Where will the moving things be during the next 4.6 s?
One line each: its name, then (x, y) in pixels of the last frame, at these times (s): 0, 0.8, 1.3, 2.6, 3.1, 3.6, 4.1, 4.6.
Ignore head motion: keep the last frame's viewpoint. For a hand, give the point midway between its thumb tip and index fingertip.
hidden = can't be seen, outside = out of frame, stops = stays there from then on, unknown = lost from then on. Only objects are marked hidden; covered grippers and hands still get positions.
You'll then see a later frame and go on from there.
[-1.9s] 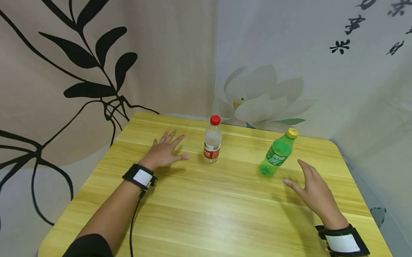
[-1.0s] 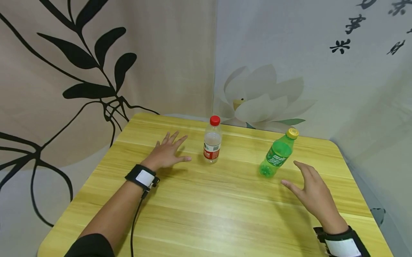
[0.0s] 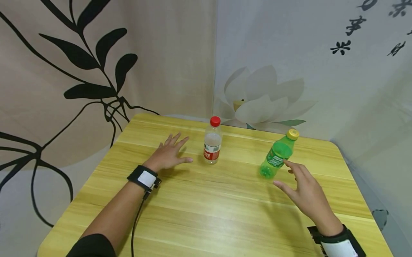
right hand: (275, 172) (267, 167) (263, 167) (253, 166) (253, 166) unknown

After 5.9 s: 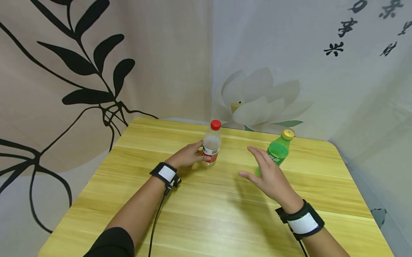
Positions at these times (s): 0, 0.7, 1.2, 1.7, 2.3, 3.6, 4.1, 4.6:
clear plastic water bottle with red and white label: (212, 146) (214, 151) (217, 155) (219, 156) (220, 159) stops
red bottle cap: (216, 125) (232, 146) (241, 154) (245, 158) (247, 162) stops
left hand: (207, 150) (208, 154) (206, 156) (207, 156) (208, 159) stops

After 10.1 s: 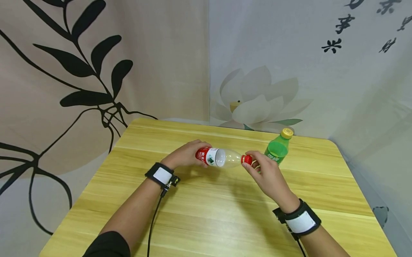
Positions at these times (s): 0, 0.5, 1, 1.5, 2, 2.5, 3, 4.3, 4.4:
clear plastic water bottle with red and white label: (219, 158) (219, 157) (219, 158) (218, 157) (218, 156) (217, 153) (214, 149) (209, 145) (209, 144)
red bottle cap: (248, 159) (248, 160) (248, 160) (249, 161) (251, 161) (250, 165) (251, 167) (247, 175) (247, 175)
right hand: (240, 160) (238, 161) (239, 160) (239, 163) (242, 163) (242, 167) (241, 167) (238, 176) (237, 176)

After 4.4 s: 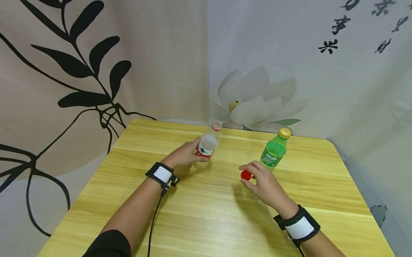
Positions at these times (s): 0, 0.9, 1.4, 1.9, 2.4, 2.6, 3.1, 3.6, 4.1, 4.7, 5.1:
red bottle cap: (246, 175) (244, 181) (243, 184) (243, 186) (242, 187) (243, 188) (242, 191) stops
right hand: (236, 176) (234, 180) (233, 183) (234, 185) (233, 187) (233, 188) (234, 192) (234, 196) (235, 195) (235, 195) (232, 192)

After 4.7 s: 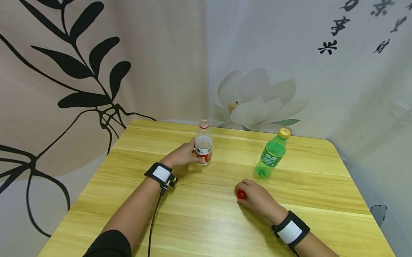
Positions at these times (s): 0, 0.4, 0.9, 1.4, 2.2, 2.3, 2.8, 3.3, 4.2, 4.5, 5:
right hand: (233, 197) (230, 195) (230, 187) (236, 178) (256, 166) (258, 166) (267, 161) (271, 159) (273, 158) (274, 157) (276, 155)

